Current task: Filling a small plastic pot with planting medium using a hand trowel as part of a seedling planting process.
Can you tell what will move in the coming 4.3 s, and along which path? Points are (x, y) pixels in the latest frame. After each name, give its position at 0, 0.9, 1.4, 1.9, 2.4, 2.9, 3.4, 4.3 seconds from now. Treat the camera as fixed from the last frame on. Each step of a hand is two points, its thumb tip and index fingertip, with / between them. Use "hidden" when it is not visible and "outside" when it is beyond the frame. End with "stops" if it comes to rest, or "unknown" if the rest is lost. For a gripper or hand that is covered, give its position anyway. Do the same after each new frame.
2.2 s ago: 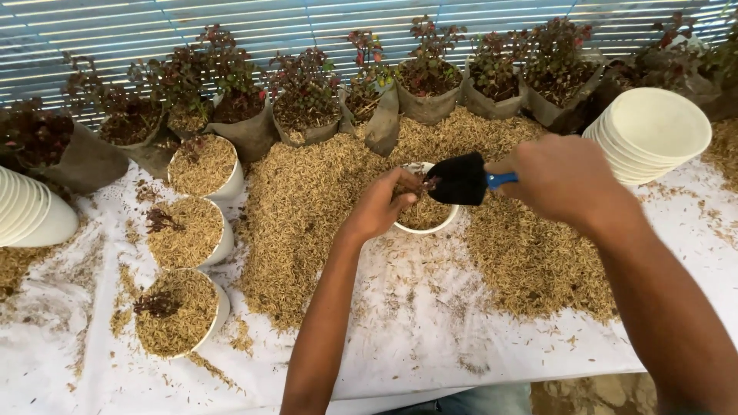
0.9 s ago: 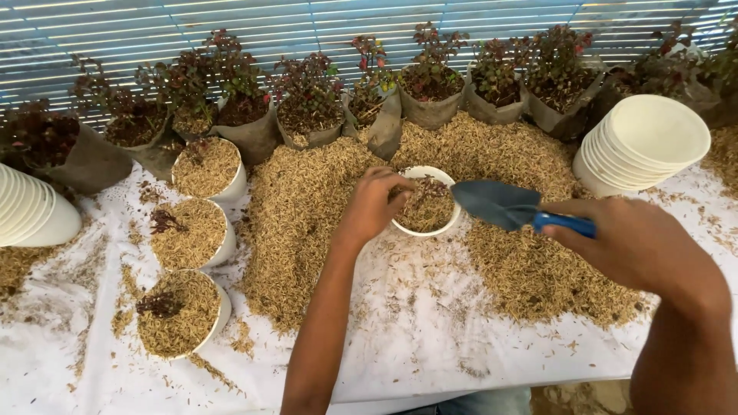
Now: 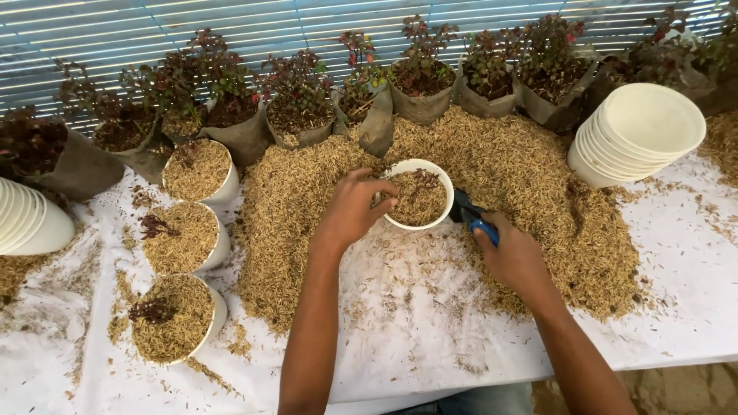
hand trowel with blue handle: (470, 213) (500, 199) (468, 175) (471, 177) (469, 200) (467, 193) (468, 204) (499, 256)
left hand: (393, 205)/(398, 198) (425, 193)/(422, 160) (414, 193)/(412, 157) (419, 195)/(413, 162) (418, 193)/(409, 182) (417, 194)/(407, 191) (419, 196)/(412, 190) (408, 201)/(408, 183)
right hand: (470, 236)/(476, 227) (515, 223)/(520, 202) (495, 193)/(491, 167) (504, 183)/(490, 175) (497, 205)/(488, 193) (497, 203)/(508, 206) (496, 207)/(506, 217) (519, 281)/(526, 287)

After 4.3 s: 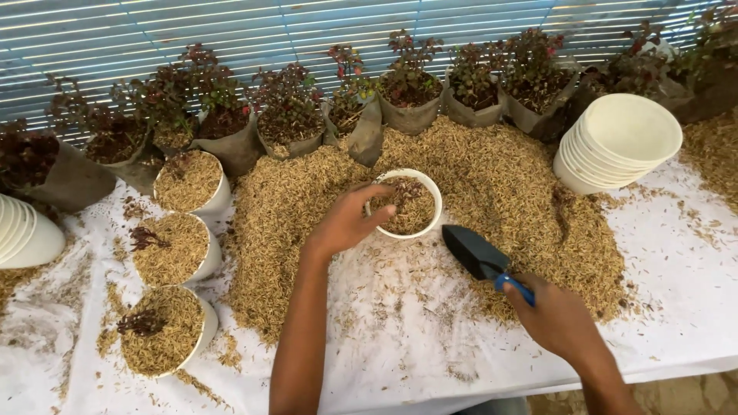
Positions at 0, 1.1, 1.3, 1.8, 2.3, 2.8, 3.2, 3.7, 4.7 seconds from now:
hand trowel with blue handle: (487, 263) (479, 190) (468, 190) (453, 188) (468, 195) (475, 202) (476, 209) (471, 220) (482, 253)
left hand: (395, 210)/(395, 192) (376, 224)/(376, 206) (376, 218)/(377, 196) (379, 208)/(385, 176) (376, 227)/(379, 215) (396, 249)/(396, 183) (398, 249)/(395, 182) (393, 250)/(391, 187) (384, 268)/(393, 187)
right hand: (506, 288)/(513, 293) (492, 220)/(500, 210) (490, 213)/(495, 199) (479, 209)/(481, 188) (500, 217)/(501, 194) (508, 216)/(502, 200) (513, 222)/(509, 212) (507, 230)/(502, 223) (501, 276)/(506, 261)

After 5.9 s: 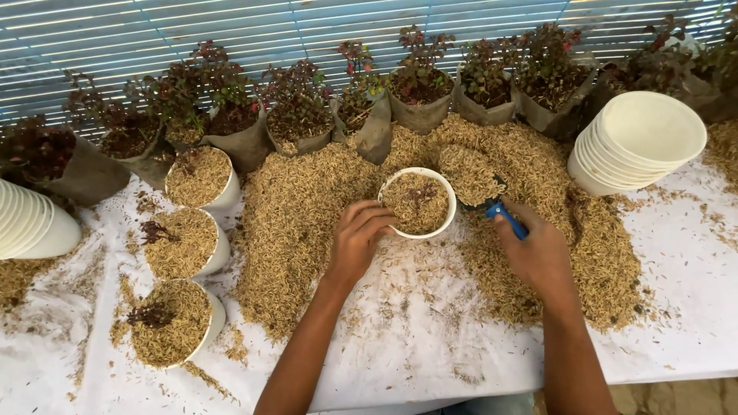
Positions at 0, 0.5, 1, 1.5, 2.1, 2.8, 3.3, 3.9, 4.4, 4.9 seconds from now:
hand trowel with blue handle: (485, 196) (484, 197) (479, 182) (472, 208) (482, 234) (479, 258) (469, 209) (484, 202) (463, 197) (464, 203)
left hand: (397, 231)/(396, 221) (414, 240)/(409, 233) (399, 237)/(388, 215) (385, 227)/(385, 215) (400, 239)/(395, 228) (401, 239)/(393, 223) (395, 228)/(391, 216) (406, 238)/(399, 223) (405, 236)/(397, 221) (392, 229)/(390, 218)
right hand: (497, 222)/(500, 205) (497, 228)/(501, 205) (498, 218)/(503, 196) (499, 237)/(497, 221) (516, 251)/(509, 236) (504, 281)/(497, 271) (465, 217)/(478, 217) (494, 230)/(505, 213) (476, 226)/(485, 211) (488, 232)/(494, 217)

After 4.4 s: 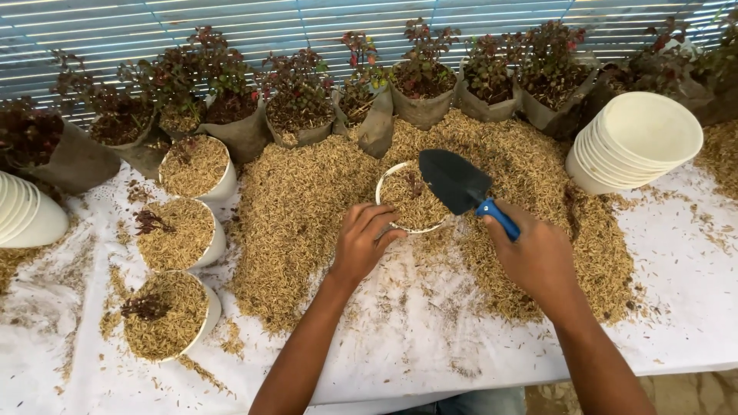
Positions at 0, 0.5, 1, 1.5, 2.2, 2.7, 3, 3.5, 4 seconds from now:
hand trowel with blue handle: (466, 193) (466, 198) (507, 214) (486, 260) (475, 199) (483, 192) (495, 169) (462, 187) (467, 197)
left hand: (406, 230)/(398, 216) (393, 223)/(391, 213) (400, 230)/(394, 208) (404, 221)/(402, 192) (396, 227)/(393, 207) (407, 234)/(401, 224) (397, 226)/(392, 217) (394, 221)/(393, 214) (399, 228)/(396, 218)
right hand: (478, 222)/(487, 207) (490, 228)/(496, 213) (533, 250)/(535, 233) (516, 282)/(510, 289) (468, 213)/(479, 207) (496, 221)/(505, 203) (511, 207)/(523, 190) (484, 217)/(487, 200) (496, 224)/(498, 209)

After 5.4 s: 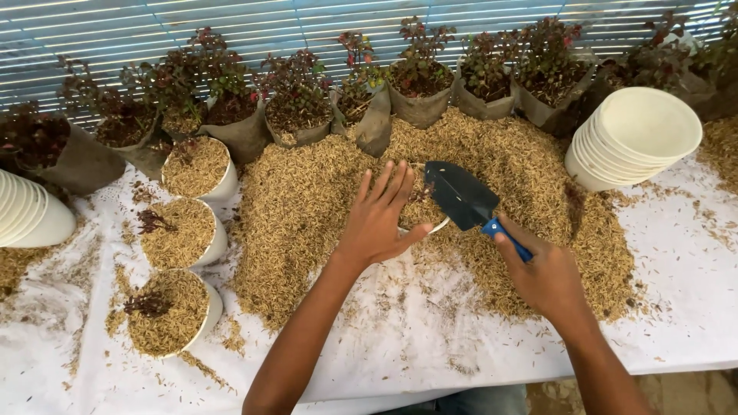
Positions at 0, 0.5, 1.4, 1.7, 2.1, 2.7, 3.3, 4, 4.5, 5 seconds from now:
hand trowel with blue handle: (472, 206) (475, 221) (476, 206) (475, 192) (488, 199) (468, 200) (460, 204) (458, 195) (465, 222) (491, 229)
left hand: (438, 225)/(415, 172) (440, 230)/(418, 177) (394, 227)/(394, 213) (400, 231)/(397, 220) (421, 233)/(406, 203) (426, 233)/(398, 180) (432, 235)/(408, 172) (432, 234)/(408, 166) (428, 234)/(408, 172) (386, 218)/(395, 198)
right hand: (501, 240)/(501, 222) (505, 257)/(502, 234) (489, 226)/(489, 214) (484, 214)/(485, 198) (515, 233)/(519, 214) (489, 241)/(489, 219) (473, 245)/(480, 224) (476, 234)/(474, 215) (489, 267)/(488, 239) (525, 255)/(507, 272)

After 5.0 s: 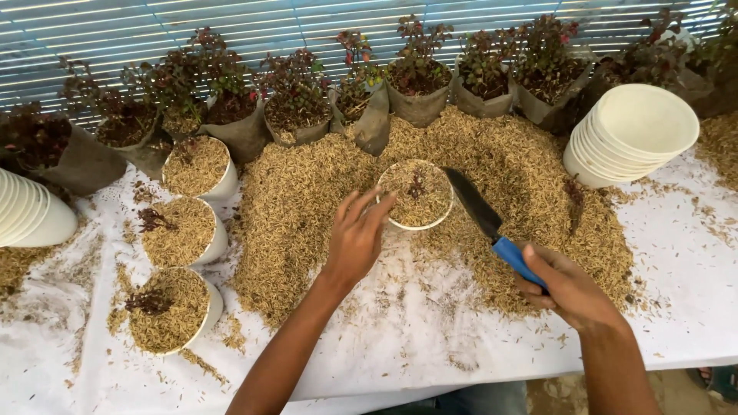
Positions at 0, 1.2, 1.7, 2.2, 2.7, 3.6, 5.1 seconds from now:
hand trowel with blue handle: (489, 226) (482, 196) (507, 199) (482, 216) (484, 210) (494, 206) (504, 201)
left hand: (384, 216)/(393, 196) (416, 224)/(408, 225) (412, 226)/(403, 225) (411, 224)/(401, 227) (411, 231)/(398, 224) (398, 222)/(393, 223) (403, 221)/(399, 225)
right hand: (523, 252)/(505, 269) (424, 202)/(433, 202) (428, 202)/(439, 213) (414, 208)/(428, 217) (415, 203)/(426, 207) (423, 206)/(435, 210) (433, 190)/(448, 213)

